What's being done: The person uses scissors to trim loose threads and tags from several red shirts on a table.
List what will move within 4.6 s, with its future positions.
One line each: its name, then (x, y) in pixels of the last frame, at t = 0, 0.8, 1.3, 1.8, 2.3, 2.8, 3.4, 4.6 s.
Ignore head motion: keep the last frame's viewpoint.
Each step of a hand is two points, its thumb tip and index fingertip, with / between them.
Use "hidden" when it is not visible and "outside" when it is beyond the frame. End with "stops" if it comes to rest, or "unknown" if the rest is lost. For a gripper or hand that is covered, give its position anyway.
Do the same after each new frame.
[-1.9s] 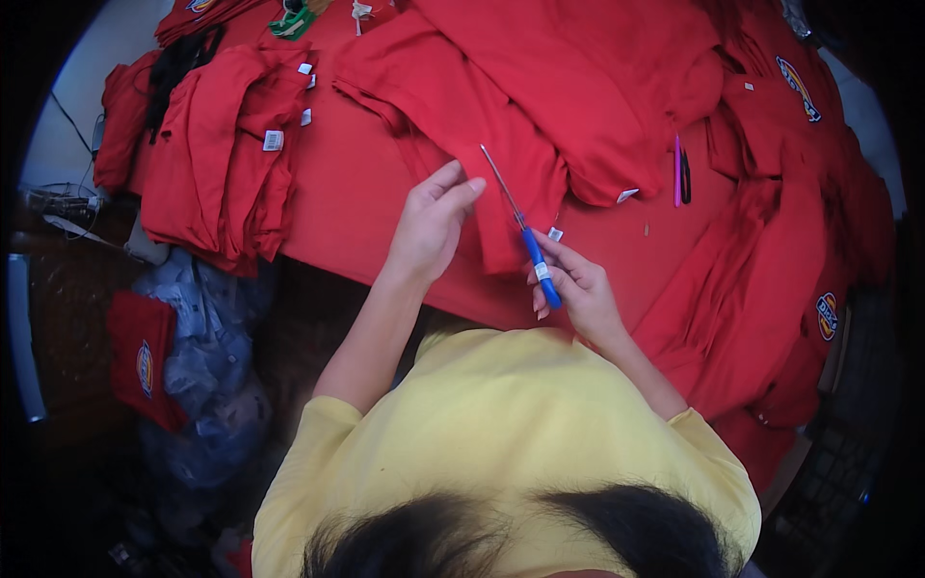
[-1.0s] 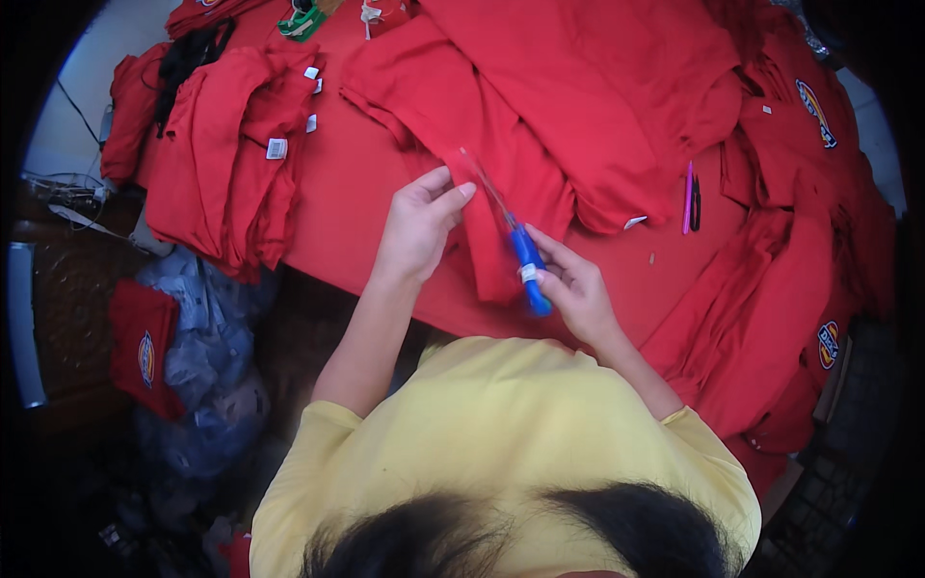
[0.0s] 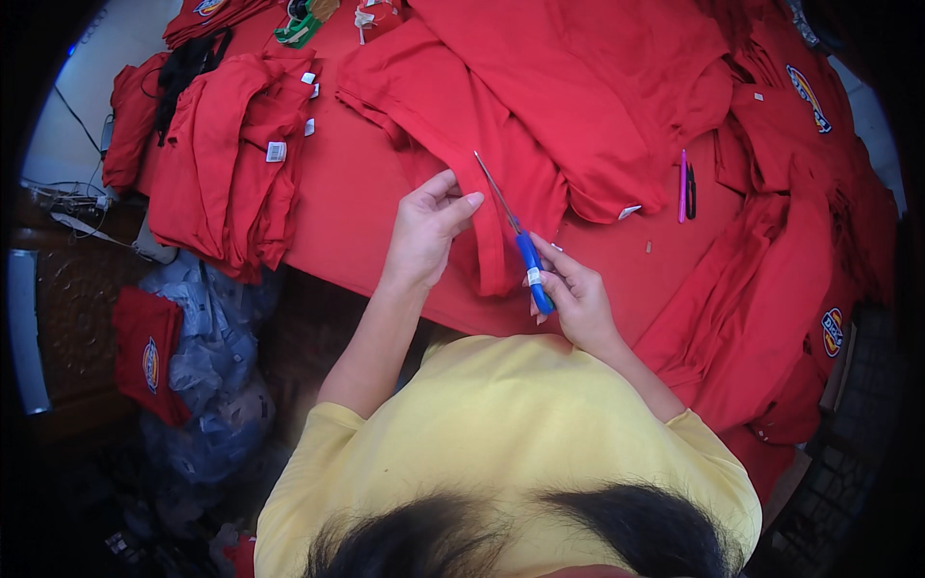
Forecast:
blue-handled scissors: (520, 236) (506, 221) (497, 206) (489, 190) (475, 160) (470, 150) (459, 126) (455, 132)
red garment with white tag: (457, 130) (452, 125) (452, 121) (448, 124) (443, 115) (445, 112) (445, 104) (437, 96)
left hand: (477, 193)/(479, 169) (461, 175)/(461, 146) (453, 164)/(450, 131) (456, 168)/(452, 134) (454, 157)/(441, 111) (433, 125)/(431, 97) (424, 104)/(426, 77) (423, 109)/(413, 72)
right hand: (535, 277)/(532, 238) (520, 255)/(522, 211) (514, 243)/(512, 205) (511, 228)/(505, 194) (493, 196)/(495, 159) (490, 182)/(486, 145) (480, 152)/(477, 125) (476, 172)/(476, 123)

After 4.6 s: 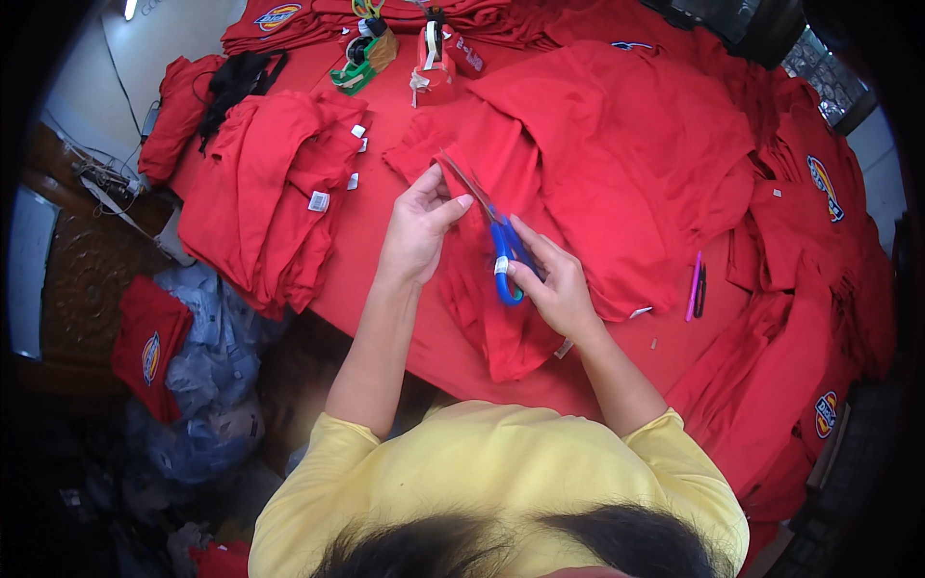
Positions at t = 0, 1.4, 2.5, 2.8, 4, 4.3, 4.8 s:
blue-handled scissors: (496, 224) (494, 209) (513, 178) (514, 182) (639, 216) stops
red garment with white tag: (484, 188) (483, 186) (478, 187) (474, 181) (418, 160) (413, 158) (441, 164)
small piece of white tape: hidden hidden hidden hidden (455, 62) (453, 79) (492, 167)
left hand: (470, 200)/(465, 159) (454, 181)/(456, 159) (415, 162)/(433, 155) (413, 159)/(429, 149) (465, 195)/(460, 198) (473, 200)/(472, 205) (441, 170)/(464, 169)
right hand: (509, 266)/(515, 218) (513, 248)/(510, 213) (503, 222)/(517, 184) (512, 227)/(522, 188) (457, 62)/(462, 64) (451, 82)/(462, 77) (489, 156)/(496, 143)

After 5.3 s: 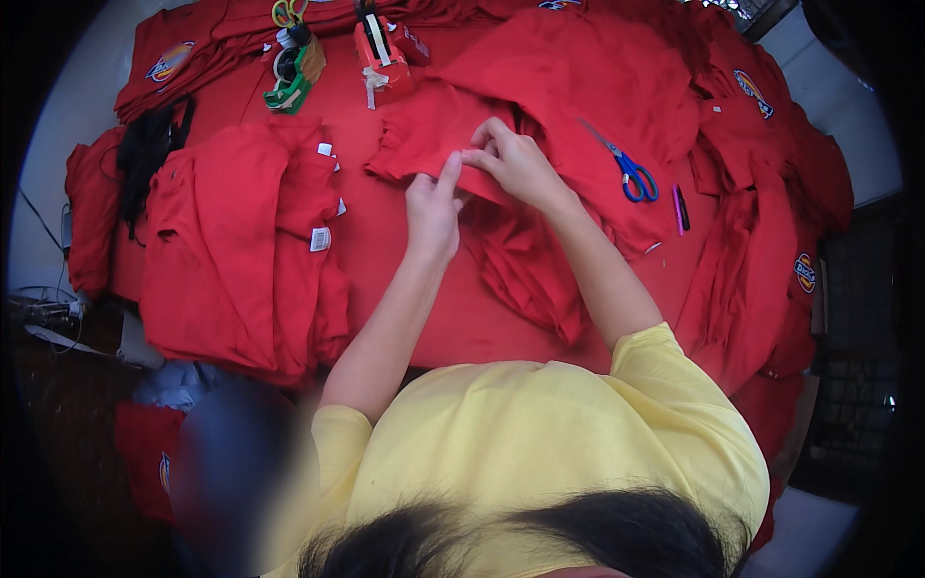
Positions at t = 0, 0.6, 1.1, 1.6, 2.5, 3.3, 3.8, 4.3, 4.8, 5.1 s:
blue-handled scissors: (622, 159) (622, 159) hidden hidden (671, 302) (643, 304) (620, 318) (629, 333) stops
red garment with white tag: (474, 159) (520, 204) (623, 133) (654, 202) stops
small piece of white tape: (461, 155) (354, 127) hidden hidden hidden hidden hidden hidden hidden hidden
left hand: (452, 160)/(459, 153) (337, 121)/(333, 119) (535, 32)/(515, 3) (542, 295)/(513, 301) (550, 313)/(545, 313) (588, 309)/(580, 289) (569, 280)/(566, 251) (580, 284)/(572, 260) (592, 299)/(580, 271) (591, 302)/(581, 272)
right hand: (468, 156)/(478, 146) (563, 321)/(567, 298) (666, 166)/(657, 160) (635, 178)/(632, 161) (673, 321)/(678, 306) (640, 332)/(634, 298) (621, 349)/(628, 308) (643, 344)/(613, 327) (625, 353)/(625, 313) (628, 349)/(626, 312)

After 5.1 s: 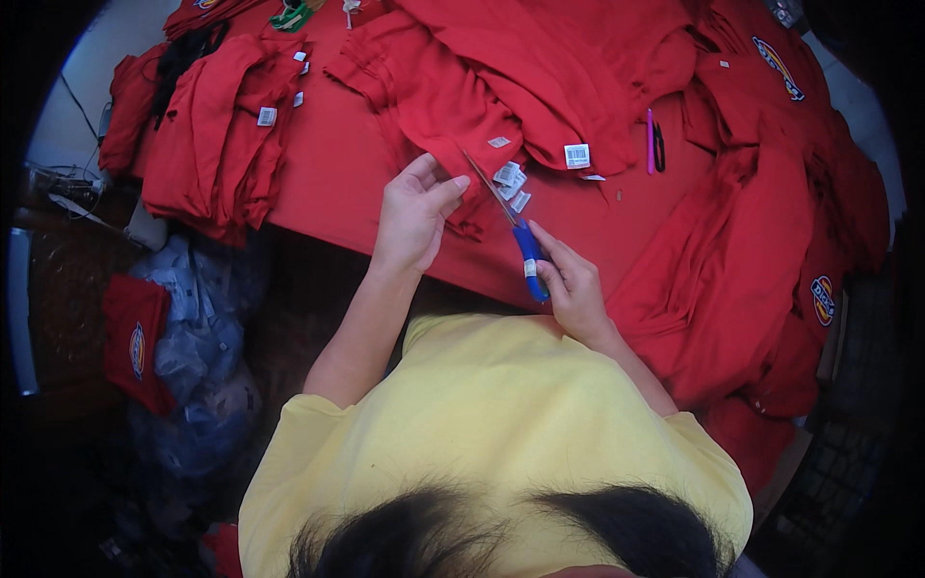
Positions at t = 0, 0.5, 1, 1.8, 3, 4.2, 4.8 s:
blue-handled scissors: (519, 227) (516, 222) (518, 214) (509, 194) (536, 211) (509, 180) (487, 161)
left hand: (463, 178)/(462, 149) (472, 185)/(472, 157) (480, 192)/(474, 151) (477, 165)/(477, 133) (454, 148)/(463, 134) (472, 148)/(465, 107) (452, 128)/(449, 98)
right hand: (532, 268)/(535, 221) (533, 264)/(531, 223) (533, 258)/(531, 221) (520, 232)/(523, 195) (549, 250)/(554, 207) (524, 214)/(521, 184) (504, 194)/(503, 163)

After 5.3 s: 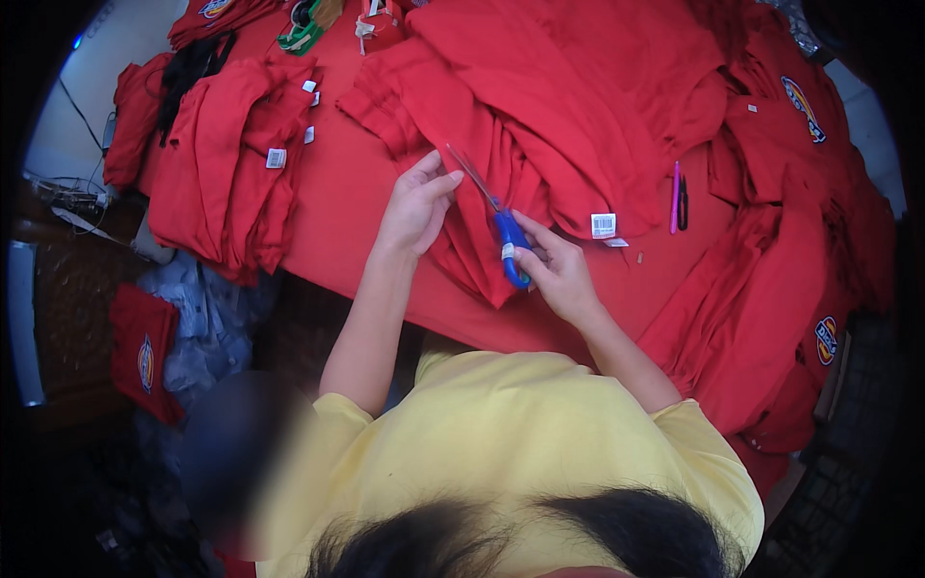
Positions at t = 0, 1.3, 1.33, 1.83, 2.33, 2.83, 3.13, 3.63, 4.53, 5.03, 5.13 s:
blue-handled scissors: (500, 212) (466, 168) (466, 165) (459, 145) (452, 129) (446, 116) (442, 109) (436, 94) (453, 70) (446, 73) (460, 67)
red garment with white tags: (451, 142) (429, 112) (429, 111) (432, 105) (430, 102) (427, 98) (425, 97) (416, 91) (425, 81) (441, 110) (430, 115)
left hand: (461, 174)/(459, 139) (441, 148)/(444, 113) (443, 148)/(445, 113) (433, 129)/(439, 98) (424, 107)/(432, 85) (418, 98)/(425, 76) (413, 84)/(418, 64) (409, 79)/(414, 57) (421, 92)/(418, 77) (376, 51)/(374, 53) (325, 32)/(325, 31)
right hand: (516, 248)/(516, 213) (482, 203)/(484, 173) (482, 200)/(483, 172) (473, 177)/(479, 151) (468, 158)/(470, 138) (461, 144)/(462, 125) (459, 133)/(462, 112) (451, 120)/(454, 94) (449, 109)/(464, 76) (447, 108)/(452, 78) (462, 103)/(466, 71)

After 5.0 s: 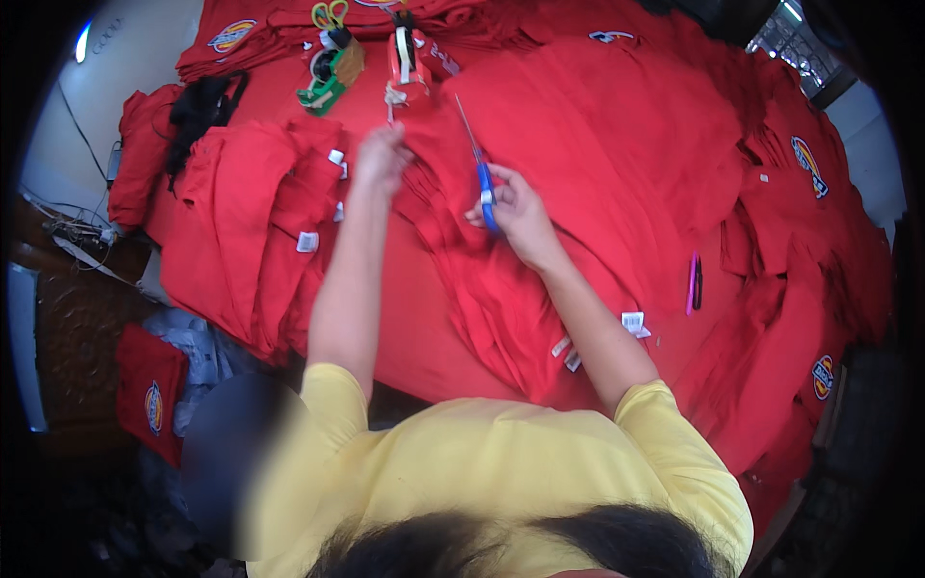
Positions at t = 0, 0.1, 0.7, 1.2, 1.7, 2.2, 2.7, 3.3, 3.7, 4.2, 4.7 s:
blue-handled scissors: (481, 165) (502, 167) (513, 362) (680, 201) (678, 276) (582, 283) (551, 373) (616, 366) (562, 394) stops
red garment with white tags: (470, 195) (454, 193) (492, 245) (581, 300) (654, 337) stops
red garment with barcode tag: hidden hidden hidden (496, 302) (502, 273) (482, 252) (486, 291) (495, 311) (489, 294) (492, 288) (499, 291)
left hand: (399, 125)/(397, 126) (343, 98)/(342, 96) (495, 375)/(510, 341) (465, 329)/(463, 341) (532, 367)/(517, 335) (387, 193)/(372, 174) (477, 321)/(447, 332) (542, 392)/(539, 370) (515, 353)/(513, 327) (512, 354)/(513, 327) (520, 361)/(522, 338)
right hand: (484, 205)/(486, 169) (506, 211)/(505, 168) (540, 392)/(536, 351) (691, 178)/(695, 180) (662, 300)/(683, 269) (588, 311)/(601, 280) (564, 401)/(561, 367) (610, 401)/(615, 367) (574, 432)/(581, 391) (572, 427)/(581, 386) (576, 422)/(582, 382)

